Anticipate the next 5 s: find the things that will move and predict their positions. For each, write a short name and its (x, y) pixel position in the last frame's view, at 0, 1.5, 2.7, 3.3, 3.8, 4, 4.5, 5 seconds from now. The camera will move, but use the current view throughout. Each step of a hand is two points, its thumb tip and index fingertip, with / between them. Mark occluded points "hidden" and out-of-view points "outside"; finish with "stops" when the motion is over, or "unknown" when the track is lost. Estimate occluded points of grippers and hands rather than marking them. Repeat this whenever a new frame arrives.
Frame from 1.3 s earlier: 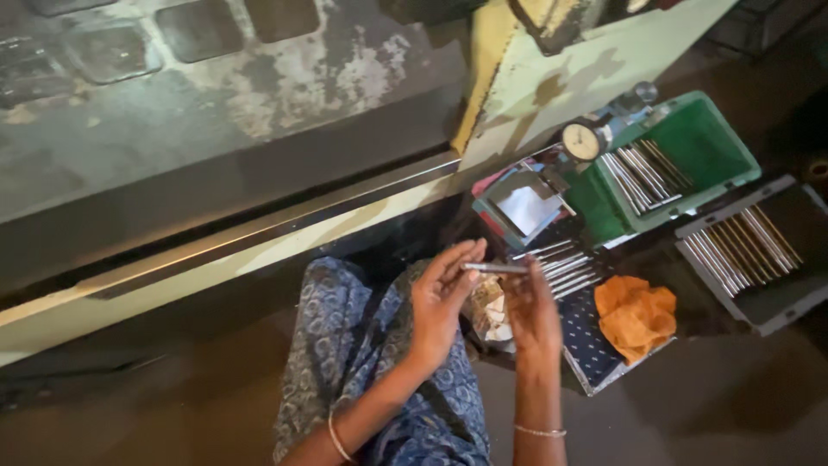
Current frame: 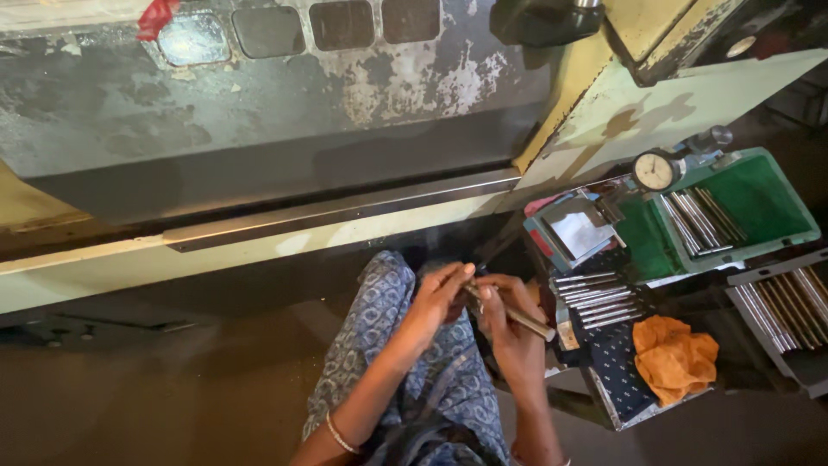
shiny steel rod: (511, 312) (483, 287) (471, 188) outside stops
left hand: (467, 270)/(467, 291) (461, 281)/(489, 277) (369, 128)/(389, 140) outside outside outside stops
right hand: (486, 290)/(481, 285) (488, 256)/(485, 280) (489, 169)/(451, 166) outside outside stops

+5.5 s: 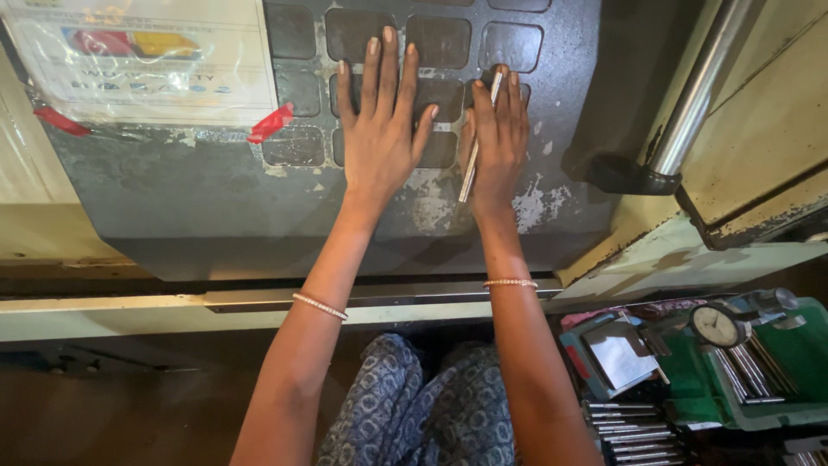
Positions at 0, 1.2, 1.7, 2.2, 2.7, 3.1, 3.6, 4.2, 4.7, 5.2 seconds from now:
shiny steel rod: (480, 137) (512, 150) (553, 151) (549, 151) (570, 170) (587, 287) (608, 360) (604, 347) (626, 359) (606, 358)
left hand: (435, 107)/(409, 47) (428, 117)/(418, 83) (429, 135)/(431, 106) (424, 114)/(406, 62) (432, 120)/(427, 82) (582, 106)/(565, 71) (718, 115)/(700, 114) (721, 115)/(700, 119) (715, 113)/(697, 114) (716, 112)/(692, 119)
right hand: (471, 113)/(479, 83) (502, 121)/(528, 116) (562, 126)/(568, 133) (559, 124)/(567, 130) (584, 146)/(578, 150) (595, 260)/(591, 268) (618, 346)/(604, 336) (635, 361)/(605, 328) (640, 381)/(631, 343) (621, 378)/(609, 336)

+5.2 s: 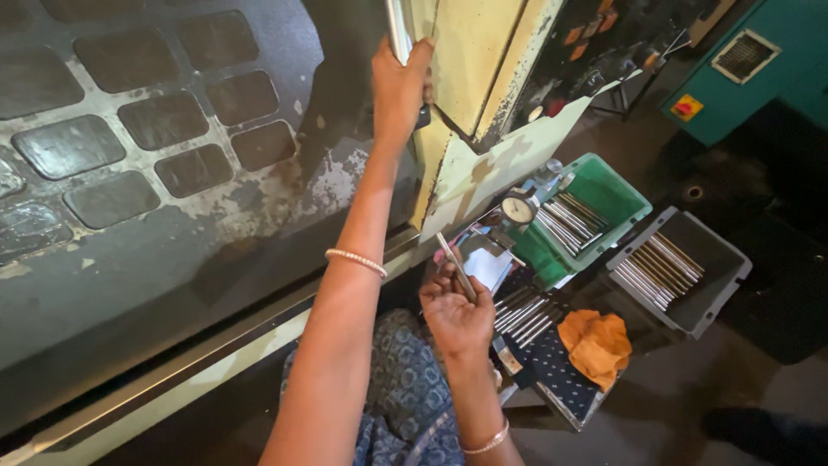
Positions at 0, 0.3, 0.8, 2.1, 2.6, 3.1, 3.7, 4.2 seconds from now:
left hand: (429, 38)/(419, 49) (429, 40)/(418, 50) (442, 54)/(430, 65) (429, 44)/(423, 50) (431, 46)/(424, 52) (433, 48)/(425, 53) stops
right hand: (474, 277)/(453, 250) (474, 278)/(452, 247) (475, 273)/(456, 247) (465, 270)/(438, 257) (468, 270)/(440, 258) (470, 271)/(440, 253) (477, 265)/(465, 253) (464, 269)/(436, 252)

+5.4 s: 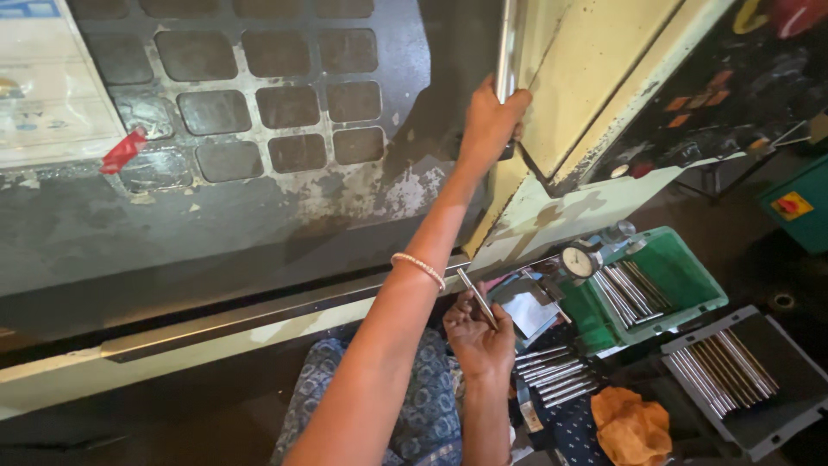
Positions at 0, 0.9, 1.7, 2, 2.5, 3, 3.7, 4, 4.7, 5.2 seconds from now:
shiny steel rod: (480, 300) (503, 265) (496, 284) (496, 286) (498, 300) stops
right hand: (497, 306)/(480, 283) (522, 271)/(505, 248) (511, 286)/(492, 260) (512, 288)/(493, 262) (510, 298)/(492, 271) (511, 301)/(492, 279) (510, 300)/(490, 278) (510, 298)/(490, 276) (513, 292)/(495, 268) (511, 289)/(491, 264)

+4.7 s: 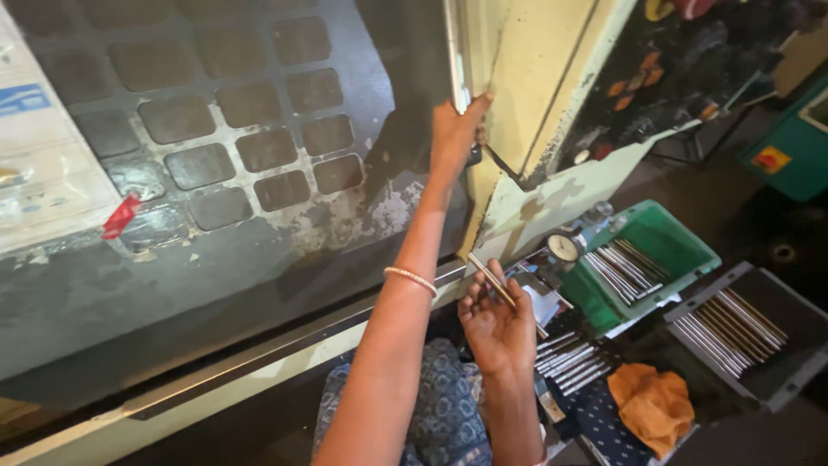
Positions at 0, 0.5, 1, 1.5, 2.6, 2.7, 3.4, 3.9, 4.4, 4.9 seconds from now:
left hand: (490, 94)/(481, 109) (484, 98)/(480, 112) (485, 99)/(481, 110) (488, 99)/(483, 108) (490, 108)/(493, 89) (490, 109)/(488, 87) (490, 106)/(481, 116) (495, 108)/(502, 108) (493, 106)/(490, 81) (488, 98)/(481, 101)
right hand: (513, 284)/(491, 264) (510, 281)/(487, 261) (513, 277)/(489, 257) (515, 291)/(493, 270) (528, 293)/(503, 271) (527, 295)/(503, 272) (514, 293)/(489, 273) (517, 291)/(492, 271) (515, 288)/(491, 269) (517, 282)/(499, 263)

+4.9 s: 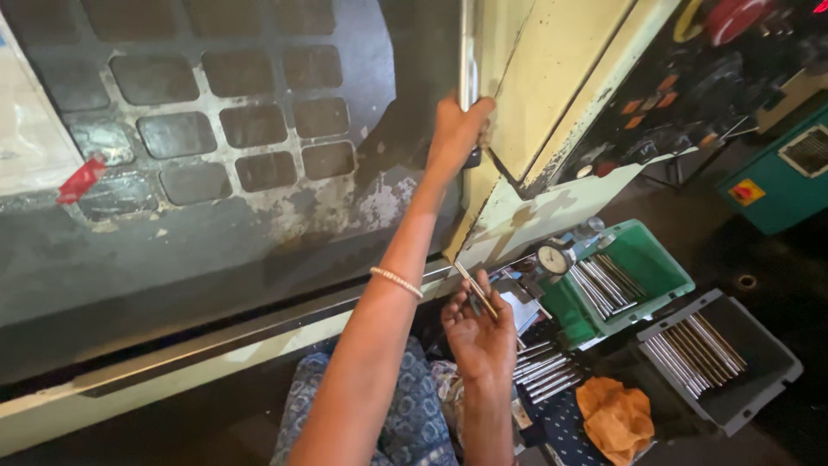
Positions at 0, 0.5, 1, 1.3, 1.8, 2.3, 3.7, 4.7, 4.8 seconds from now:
shiny steel rod: (485, 300) (479, 300) (463, 288) (477, 289) (465, 283) (465, 288) (466, 291) (428, 277) (411, 270)
grey sliding machine door with window grid and steel handle: (195, 183) (120, 199) (127, 197) (168, 187) (175, 186) (170, 186) (170, 187) outside outside
left hand: (491, 101)/(483, 104) (439, 108)/(431, 111) (436, 102)/(429, 99) (462, 98)/(458, 97) (466, 104)/(463, 107) (464, 106)/(461, 117) (470, 112)/(468, 121) (289, 116)/(282, 126) (237, 119)/(231, 125)
right hand: (498, 294)/(481, 273) (490, 293)/(473, 272) (475, 283)/(457, 261) (487, 283)/(470, 262) (478, 278)/(461, 258) (476, 281)/(459, 261) (478, 287)/(460, 265) (439, 269)/(421, 254) (421, 260)/(401, 247)

